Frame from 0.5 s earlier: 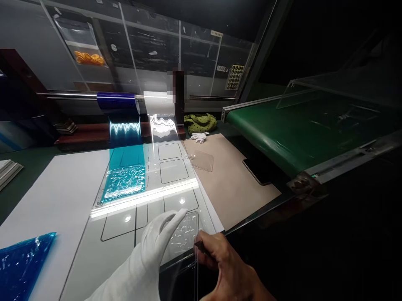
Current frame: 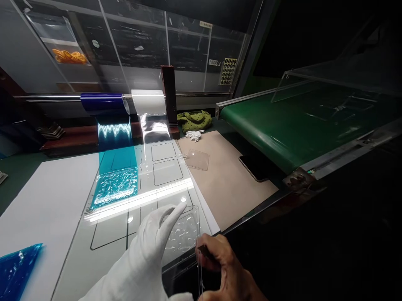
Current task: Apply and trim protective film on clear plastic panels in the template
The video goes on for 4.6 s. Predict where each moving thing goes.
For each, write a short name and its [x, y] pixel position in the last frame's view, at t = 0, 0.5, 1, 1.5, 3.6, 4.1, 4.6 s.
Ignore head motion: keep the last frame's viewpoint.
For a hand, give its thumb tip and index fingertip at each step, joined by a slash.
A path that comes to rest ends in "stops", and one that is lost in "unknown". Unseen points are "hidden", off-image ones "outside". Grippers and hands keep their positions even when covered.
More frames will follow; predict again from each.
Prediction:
craft knife: [202, 250] [198, 246] [260, 222] [227, 187] [222, 187] stops
clear plastic panel: [198, 251] [160, 234] [130, 234] [140, 252] [174, 202] stops
clear plastic panel: [198, 160] [198, 160] [198, 160] [198, 160] [198, 160] [193, 155] [188, 179]
left hand: [190, 258]/[181, 204] [179, 237]/[159, 194] [151, 245]/[111, 197] [83, 265]/[173, 239] unknown
right hand: outside/[204, 268] [198, 250]/[195, 242] [243, 211]/[240, 204] [221, 189]/[216, 179] [179, 209]/[160, 181] [176, 151]/[181, 148] [182, 171]/[179, 173]

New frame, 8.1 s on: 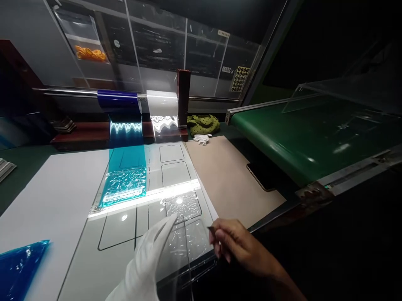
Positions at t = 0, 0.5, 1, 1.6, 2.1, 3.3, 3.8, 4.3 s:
craft knife: [215, 232] [201, 255] [211, 257] [239, 210] [235, 192] stops
clear plastic panel: [179, 255] [195, 266] [205, 268] [186, 237] [178, 219] [177, 172] stops
left hand: [170, 244]/[175, 216] [172, 244]/[181, 220] [180, 245]/[195, 217] [191, 260]/[171, 201] [182, 221]/[147, 192] unknown
right hand: [215, 226]/[209, 242] outside/[199, 269] outside/[216, 274] [227, 219]/[228, 207] [185, 258]/[201, 202] [190, 181]/[176, 153] unknown

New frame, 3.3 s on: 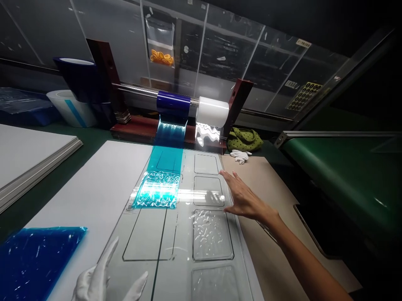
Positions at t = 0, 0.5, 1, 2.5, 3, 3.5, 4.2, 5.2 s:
craft knife: [269, 232] [269, 232] [269, 232] [269, 232] [269, 232] [275, 232] [228, 245] [282, 255]
panel covered in blue film: [157, 190] [157, 190] [157, 190] hidden outside stops

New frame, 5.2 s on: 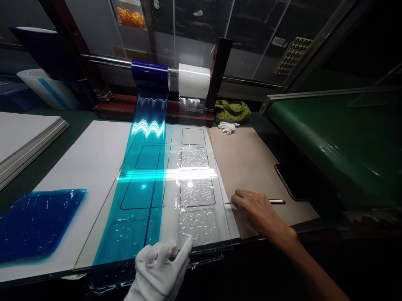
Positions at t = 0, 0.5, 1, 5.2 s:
craft knife: [258, 202] [270, 218] [238, 224] [193, 207]
clear plastic panel: [199, 227] [166, 199] [130, 169] [144, 194]
right hand: [243, 201]/[241, 210] [250, 212]/[249, 214] [225, 220]/[224, 221] [176, 205]/[173, 205]

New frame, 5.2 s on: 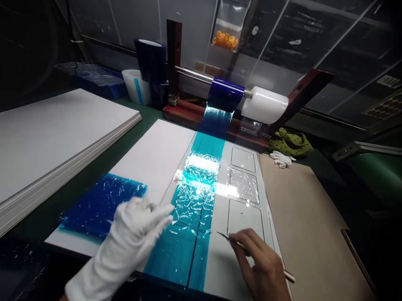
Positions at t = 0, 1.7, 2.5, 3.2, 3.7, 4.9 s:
craft knife: [254, 255] [266, 278] [246, 269] [209, 183] [234, 188] [224, 241]
panel covered in blue film: [178, 266] [144, 257] [103, 209] stops
left hand: [171, 217]/[174, 206] [90, 275]/[96, 267] unknown
right hand: [235, 244]/[228, 240] [247, 267]/[243, 263] [235, 267]/[231, 261] [194, 178]/[192, 182] [218, 183]/[215, 190] [204, 217]/[207, 222]

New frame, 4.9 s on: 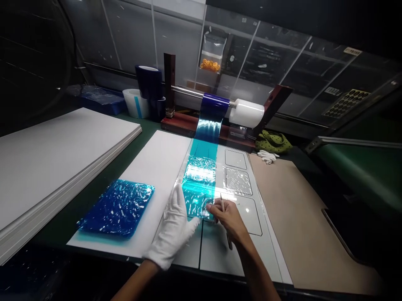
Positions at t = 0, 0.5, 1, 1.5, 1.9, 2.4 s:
craft knife: [225, 221] [237, 235] [239, 240] [248, 230] [267, 212] [267, 214]
clear plastic panel: [197, 201] [153, 200] [120, 203] [125, 202] stops
left hand: [196, 215]/[179, 184] [128, 194]/[124, 187] [105, 188]/[104, 187] [103, 185]/[92, 176] [211, 189]/[208, 173] [251, 204]/[247, 180]
right hand: [208, 204]/[211, 210] [213, 221]/[210, 208] [215, 223]/[214, 214] [237, 219]/[234, 211] [270, 208]/[263, 204] [270, 204]/[266, 204]

